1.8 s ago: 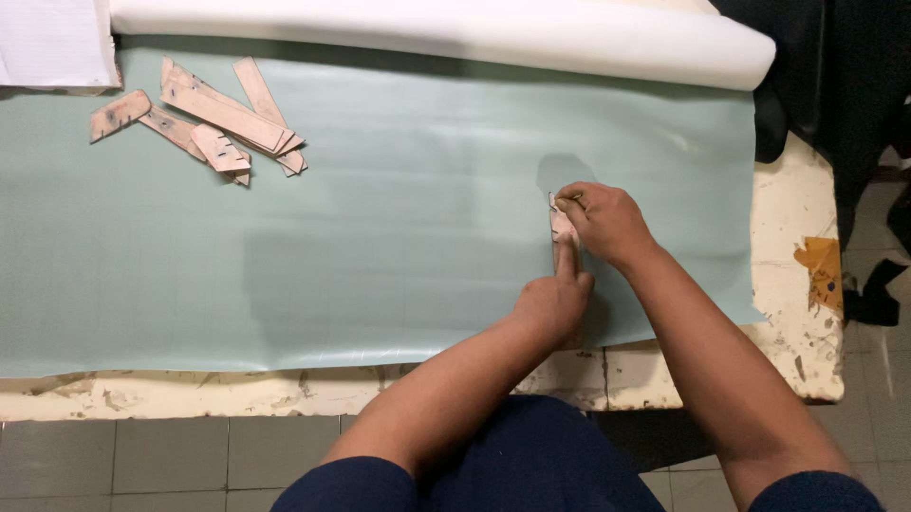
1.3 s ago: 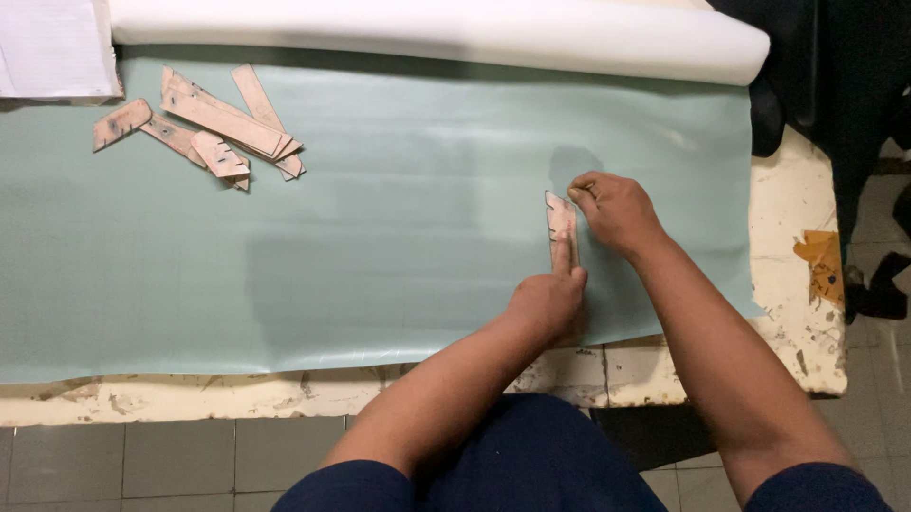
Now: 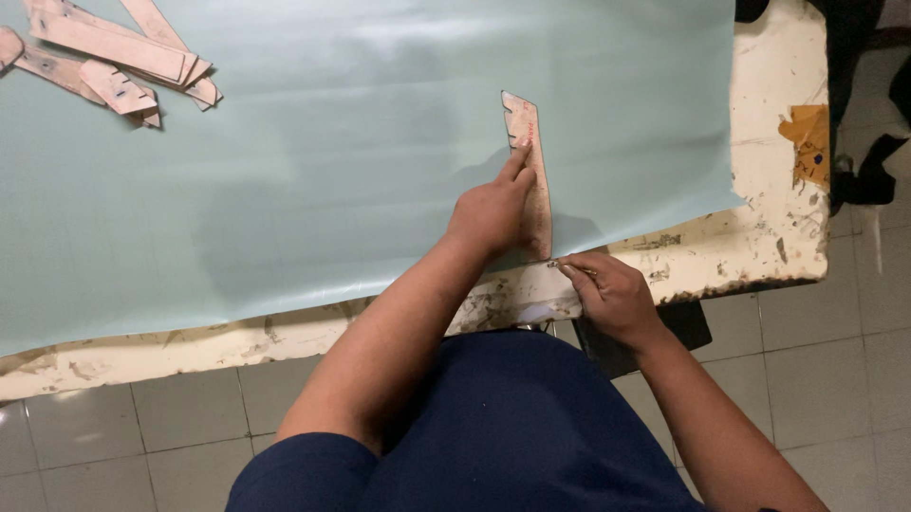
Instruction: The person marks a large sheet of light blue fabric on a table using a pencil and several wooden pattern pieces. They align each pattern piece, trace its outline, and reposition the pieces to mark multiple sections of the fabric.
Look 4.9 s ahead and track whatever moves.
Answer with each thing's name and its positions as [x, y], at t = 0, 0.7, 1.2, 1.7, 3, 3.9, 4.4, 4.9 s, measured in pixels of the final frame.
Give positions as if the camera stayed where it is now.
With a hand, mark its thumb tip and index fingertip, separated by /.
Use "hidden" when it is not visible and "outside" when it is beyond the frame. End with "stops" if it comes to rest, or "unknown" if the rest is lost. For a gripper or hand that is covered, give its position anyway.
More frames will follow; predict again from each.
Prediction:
thin gold marking pencil: [575, 267] [543, 247] [548, 214] [539, 210] [152, 253] outside hidden hidden
left hand: [515, 222]/[524, 183] [512, 199]/[522, 188] [496, 223]/[497, 191] [264, 291]/[239, 265] outside outside outside outside
right hand: [567, 270]/[565, 261] [532, 250]/[536, 244] [545, 222]/[532, 212] [529, 218]/[529, 198] [154, 264]/[151, 248] outside outside outside

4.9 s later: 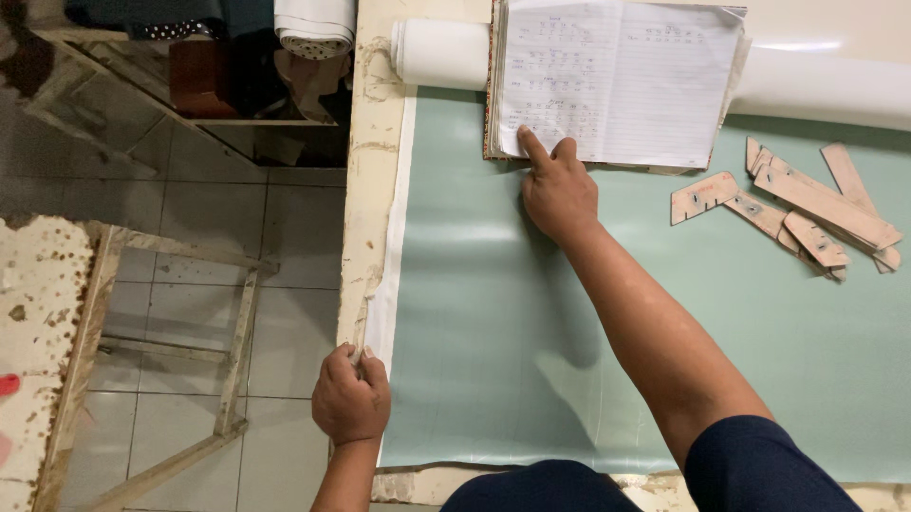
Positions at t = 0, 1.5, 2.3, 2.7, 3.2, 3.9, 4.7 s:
thin gold marking pencil: hidden [552, 172] [552, 172] [552, 171] [563, 177] [461, 279] [471, 273]
left hand: [366, 354]/[348, 347] [365, 353]/[348, 348] [365, 352]/[348, 347] [366, 352]/[350, 346] [373, 344]/[360, 344] [374, 340]/[367, 349] [391, 335]/[369, 348]
right hand: [532, 177]/[524, 130] [540, 173]/[570, 123] [539, 173]/[569, 122] [537, 171]/[565, 118] [543, 183]/[558, 156] [445, 285]/[443, 278] [453, 282]/[451, 276]

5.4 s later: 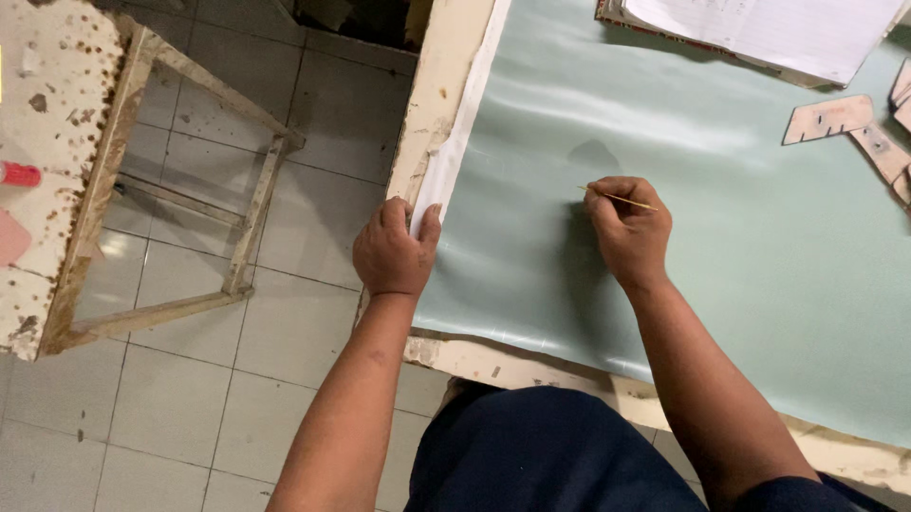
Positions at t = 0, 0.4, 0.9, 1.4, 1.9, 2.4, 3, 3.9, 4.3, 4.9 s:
thin gold marking pencil: [619, 199] [531, 315] [522, 337] [519, 338] [617, 188] [613, 187] [615, 368] [644, 339] [691, 225] [713, 248]
left hand: [435, 208]/[408, 218] [437, 203]/[408, 212] [435, 200]/[411, 209] [436, 200]/[410, 211] [431, 202]/[406, 211] [430, 203]/[407, 212] [426, 201]/[402, 209] [421, 202]/[398, 208] stops
right hand: [596, 194]/[600, 190] [510, 323]/[504, 315] [506, 337]/[499, 329] [499, 338]/[498, 330] [594, 182]/[601, 181] [590, 181]/[597, 184] [584, 359]/[588, 356] [611, 326]/[616, 326] [668, 210]/[678, 213] [688, 229]/[696, 233]

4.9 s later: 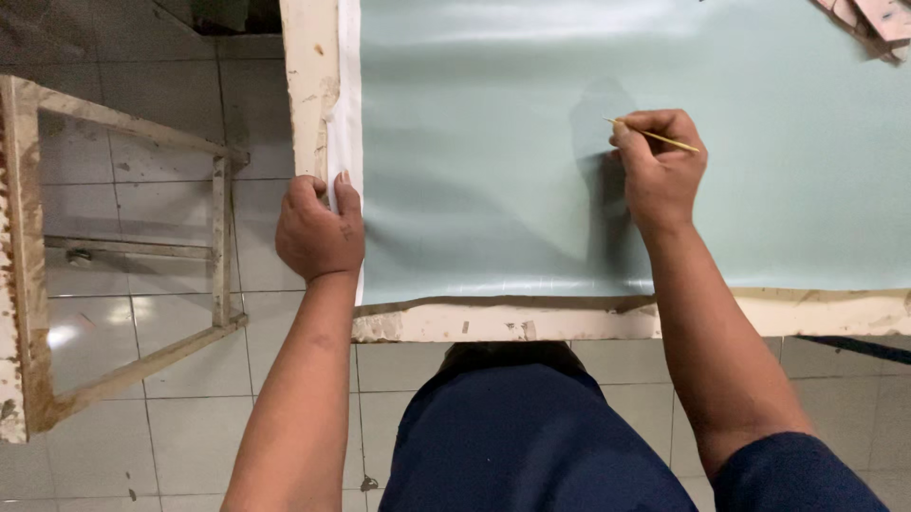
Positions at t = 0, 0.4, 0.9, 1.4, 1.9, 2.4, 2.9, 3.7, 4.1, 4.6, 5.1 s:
thin gold marking pencil: [655, 137] [675, 297] [649, 304] [655, 297] [728, 169] [705, 115] [767, 183] [729, 294] [787, 259] [798, 107] [810, 112]
left hand: [341, 177]/[319, 188] [337, 175]/[316, 189] [334, 175]/[312, 187] [332, 171]/[308, 183] [463, 197]/[413, 160] [454, 200]/[408, 165] [453, 198]/[405, 162] [446, 195]/[399, 161] [445, 198]/[399, 162] stops
right hand: [625, 124]/[634, 125] [642, 291]/[648, 288] [623, 300]/[627, 299] [626, 294]/[628, 290] [692, 162]/[699, 160] [680, 107]/[684, 107] [728, 176]/[737, 176] [702, 291]/[709, 289] [740, 255]/[750, 251] [768, 101]/[777, 101] [776, 109]/[784, 109]

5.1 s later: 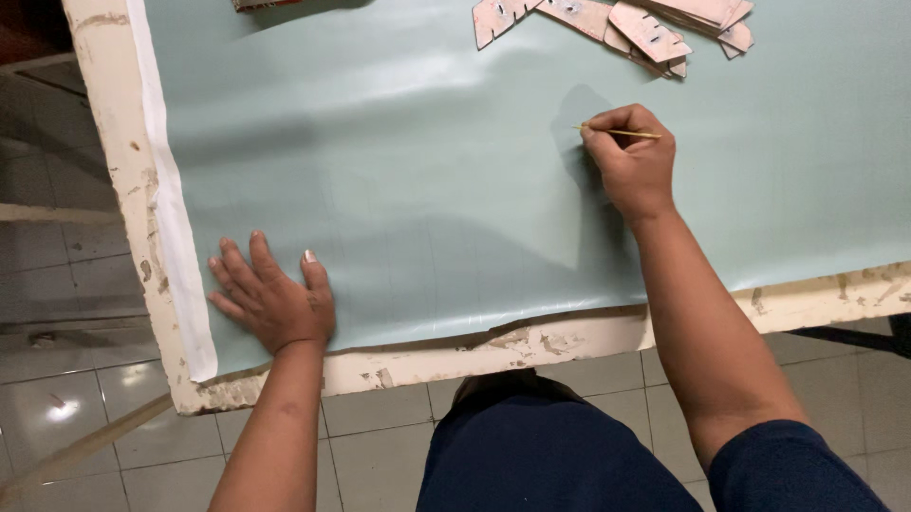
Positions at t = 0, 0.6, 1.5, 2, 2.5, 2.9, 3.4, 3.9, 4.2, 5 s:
thin gold marking pencil: [621, 132] [677, 306] [709, 283] [693, 135] [695, 153] [765, 290] [741, 303] [767, 307] [811, 241] [770, 134]
left hand: [308, 260]/[255, 235] [300, 256]/[247, 230] [299, 258]/[244, 232] [294, 266]/[242, 240] [295, 265]/[242, 240] [288, 259]/[238, 236] [288, 254]/[238, 231] [287, 255]/[235, 232] [289, 256]/[238, 238] [283, 268]/[234, 254]
right hand: [592, 133]/[599, 132] [645, 301]/[650, 299] [671, 273]/[681, 271] [666, 125]/[674, 126] [665, 145]/[673, 146] [730, 277]/[743, 276] [713, 288]/[722, 290] [732, 293]/[741, 294] [774, 228]/[786, 227] [746, 129]/[754, 126]

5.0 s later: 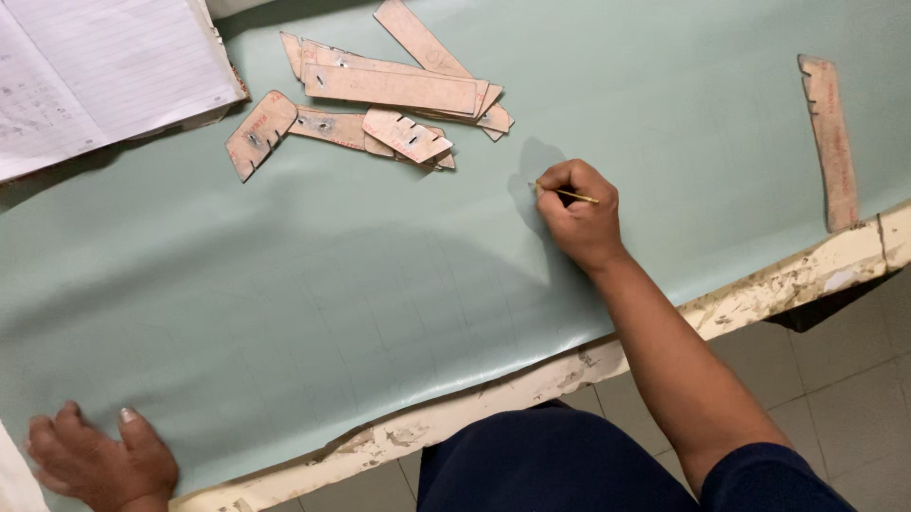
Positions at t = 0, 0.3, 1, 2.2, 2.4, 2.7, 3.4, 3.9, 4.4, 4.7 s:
thin gold marking pencil: [567, 193] [651, 248] [655, 326] [639, 146] [634, 142] [635, 153] [728, 296] [715, 304] [755, 164] [713, 115]
left hand: [129, 411]/[70, 412] [139, 403]/[87, 400] [572, 345]/[574, 316] [564, 344]/[571, 297] stops
right hand: [546, 190]/[550, 189] [614, 244]/[623, 241] [627, 326]/[631, 324] [614, 145]/[619, 144] [610, 142]/[617, 142] [616, 154]/[619, 154] [693, 294]/[699, 291] [688, 303]/[693, 298] [717, 158]/[727, 157] [688, 110]/[695, 111]

